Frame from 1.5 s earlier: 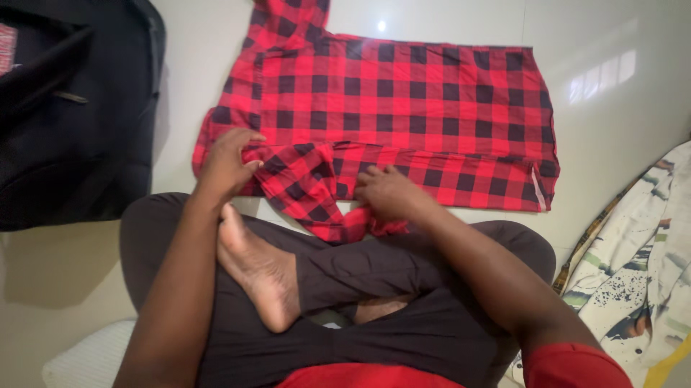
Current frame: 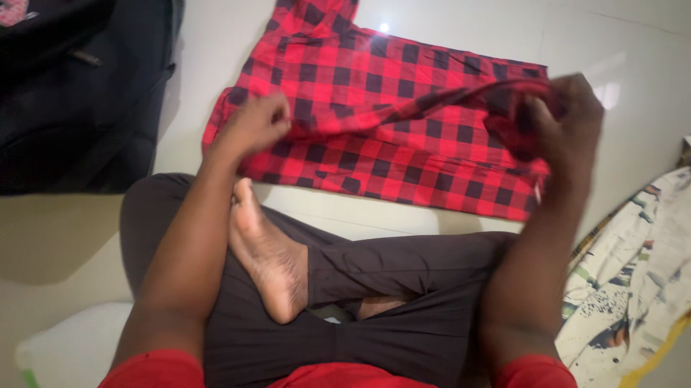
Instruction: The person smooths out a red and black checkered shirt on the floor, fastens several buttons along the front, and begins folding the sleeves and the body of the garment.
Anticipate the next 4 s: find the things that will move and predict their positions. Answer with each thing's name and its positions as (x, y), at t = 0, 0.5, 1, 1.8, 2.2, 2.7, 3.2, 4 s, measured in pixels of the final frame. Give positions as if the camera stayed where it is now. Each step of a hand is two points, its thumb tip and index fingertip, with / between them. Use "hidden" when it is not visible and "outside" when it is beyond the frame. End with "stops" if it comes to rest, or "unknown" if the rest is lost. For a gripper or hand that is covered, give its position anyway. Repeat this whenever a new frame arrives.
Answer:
left hand: (285, 125)/(282, 117) (265, 116)/(265, 106) (288, 131)/(285, 115) (279, 142)/(282, 135) (307, 124)/(292, 109) (306, 121)/(302, 117) (314, 134)/(306, 117) (307, 120)/(298, 105)
right hand: (534, 103)/(546, 97) (527, 127)/(530, 125) (486, 178)/(490, 163) (512, 190)/(526, 183) (517, 157)/(529, 154) (533, 152)/(543, 148) (534, 186)/(541, 174) (504, 160)/(519, 153)

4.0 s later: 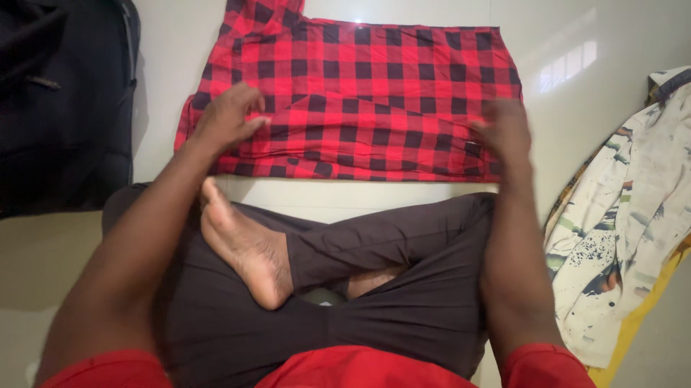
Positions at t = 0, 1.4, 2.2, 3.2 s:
red and black checkered shirt: (354, 102) (341, 100) (342, 105) (370, 100)
left hand: (267, 119)/(256, 106) (305, 122)/(295, 94) (309, 129)/(276, 101) (239, 0)/outside
right hand: (467, 129)/(481, 120) (454, 138)/(469, 136) (448, 167)/(473, 142) (493, 45)/(492, 15)

